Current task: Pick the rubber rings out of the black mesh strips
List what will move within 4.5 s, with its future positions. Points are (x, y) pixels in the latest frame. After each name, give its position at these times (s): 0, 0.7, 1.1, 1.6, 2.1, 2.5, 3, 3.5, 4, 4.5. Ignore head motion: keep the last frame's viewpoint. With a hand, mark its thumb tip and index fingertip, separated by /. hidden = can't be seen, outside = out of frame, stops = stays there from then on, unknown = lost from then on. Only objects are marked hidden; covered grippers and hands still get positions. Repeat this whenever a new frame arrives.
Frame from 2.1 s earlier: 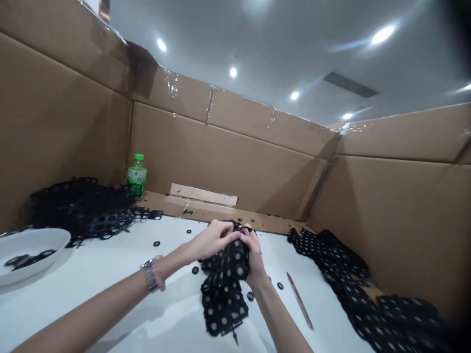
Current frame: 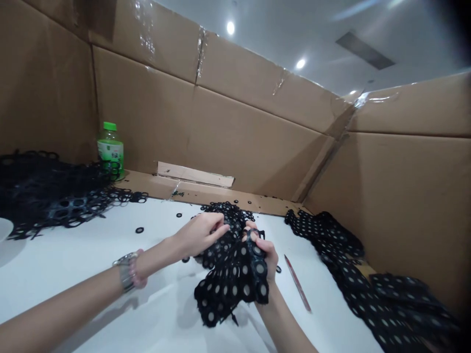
black rubber mesh strip: (234, 277) (230, 270) (220, 276) (221, 282) (223, 276) (219, 267) (218, 270) (222, 273) (209, 292) (218, 273)
left hand: (229, 228)/(218, 236) (219, 220)/(211, 232) (232, 234)/(215, 241) (239, 243)/(228, 251) (232, 237)/(232, 234) (235, 232)/(229, 237) (236, 237)/(239, 218) (236, 235)/(240, 242) (216, 187)/(215, 192) (219, 225)/(216, 227)
right hand: (258, 239)/(255, 231) (258, 233)/(263, 233) (237, 229)/(244, 238) (240, 230)/(245, 240) (243, 230)/(248, 235) (238, 244)/(234, 236) (240, 245)/(237, 249) (236, 255)/(237, 253) (219, 294)/(224, 270) (235, 241)/(234, 238)

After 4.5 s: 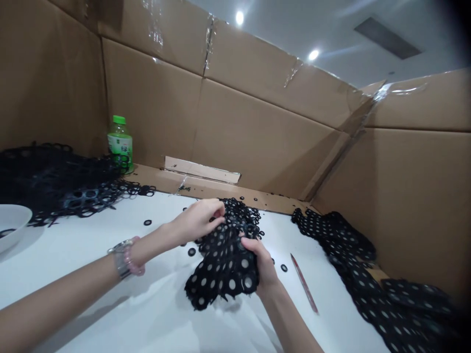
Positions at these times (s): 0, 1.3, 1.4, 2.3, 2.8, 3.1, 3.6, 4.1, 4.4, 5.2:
black rubber mesh strip: (224, 269) (238, 283) (237, 284) (208, 308) (226, 281) (252, 292) (242, 293) (243, 288) (230, 283) (249, 280)
left hand: (225, 221)/(221, 223) (213, 216)/(207, 224) (217, 227)/(212, 229) (245, 263)/(243, 275) (247, 249)/(229, 257) (224, 210)/(214, 222) (248, 248)/(222, 249) (244, 244)/(228, 250) (235, 238)/(226, 248) (241, 238)/(240, 244)
right hand: (242, 238)/(240, 235) (263, 256)/(260, 252) (264, 255)/(259, 252) (240, 282)/(230, 272) (245, 251)/(236, 262) (265, 246)/(263, 262) (245, 255)/(254, 266) (252, 255)/(263, 264) (235, 257)/(253, 266) (259, 244)/(262, 248)

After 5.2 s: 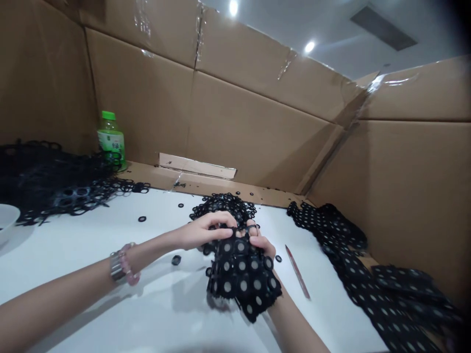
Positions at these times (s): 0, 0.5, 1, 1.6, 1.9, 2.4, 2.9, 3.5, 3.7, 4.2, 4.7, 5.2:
black rubber mesh strip: (241, 270) (229, 263) (233, 262) (231, 273) (230, 273) (236, 267) (232, 257) (223, 264) (225, 256) (226, 252) (224, 261) (235, 261)
left hand: (233, 230)/(232, 236) (232, 231)/(222, 226) (219, 204)/(208, 216) (241, 242)/(218, 241) (236, 245)/(217, 240) (210, 208)/(205, 216) (232, 231)/(231, 233) (232, 231)/(215, 241) (220, 207)/(208, 221) (216, 207)/(205, 217) (223, 219)/(211, 229) (207, 203)/(201, 214)
right hand: (251, 235)/(255, 239) (233, 230)/(235, 240) (247, 226)/(247, 237) (238, 237)/(249, 244) (238, 234)/(247, 241) (243, 233)/(253, 234) (241, 229)/(248, 228) (229, 235)/(232, 247) (239, 235)/(244, 247) (234, 229)/(238, 228) (232, 232)/(244, 232) (238, 227)/(240, 222)

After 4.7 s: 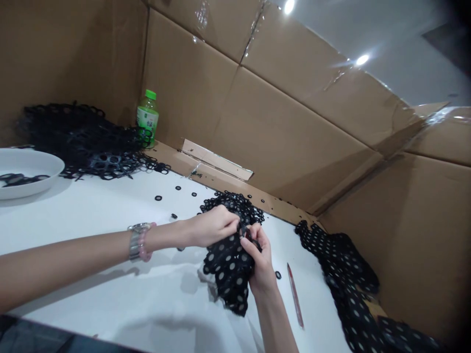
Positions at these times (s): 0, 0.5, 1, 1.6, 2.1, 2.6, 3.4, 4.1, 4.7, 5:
black rubber mesh strip: (231, 265) (240, 266) (233, 269) (234, 259) (230, 255) (228, 263) (231, 260) (233, 266) (240, 270) (240, 271)
left hand: (238, 222)/(224, 228) (223, 201)/(215, 210) (240, 244)/(232, 239) (227, 193)/(216, 204) (233, 203)/(233, 209) (241, 233)/(241, 231) (238, 227)/(236, 223) (240, 232)/(236, 234) (242, 251)/(239, 243) (244, 248)/(251, 242)
right hand: (244, 238)/(256, 242) (250, 234)/(252, 229) (245, 231)/(243, 227) (250, 233)/(250, 231) (252, 230)/(249, 228) (245, 231)/(250, 234) (246, 229)/(249, 230) (236, 236)/(250, 239) (250, 240)/(246, 246) (253, 239)/(253, 254)

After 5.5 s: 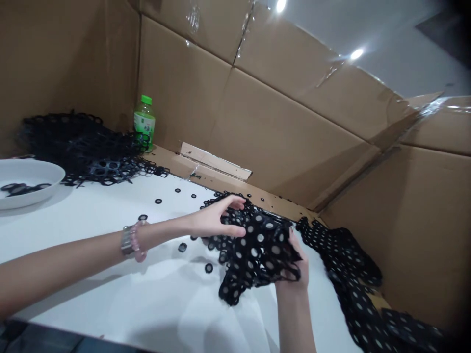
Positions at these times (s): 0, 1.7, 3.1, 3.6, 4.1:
black rubber mesh strip: (256, 251) (163, 325) (166, 327) (179, 348) outside
left hand: (245, 237)/(248, 207) (155, 242)/(142, 265) (214, 312)/(192, 334) (245, 207)/(239, 209) outside
right hand: (286, 230)/(279, 227) outside/(199, 352) unknown

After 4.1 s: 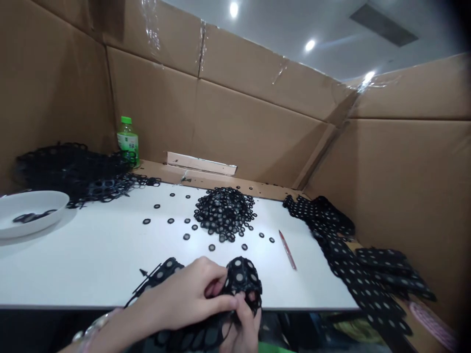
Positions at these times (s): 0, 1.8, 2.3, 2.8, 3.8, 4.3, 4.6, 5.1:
black rubber mesh strip: (210, 299) (220, 290) (231, 293) (235, 307) (224, 284) (245, 281) (236, 294) (229, 292)
left hand: (235, 296)/(210, 295) (242, 302)/(218, 301) (214, 255)/(201, 270) (239, 206)/(236, 204) (232, 260)/(235, 260) (236, 281)/(226, 295) (212, 221)/(205, 235) (245, 217)/(237, 223)
right hand: (240, 292)/(241, 287) (250, 272)/(245, 282) (273, 279)/(268, 283) (265, 276)/(259, 276) (239, 295)/(248, 273) (239, 292)/(253, 282) (257, 299)/(263, 292) (248, 284)/(254, 276)

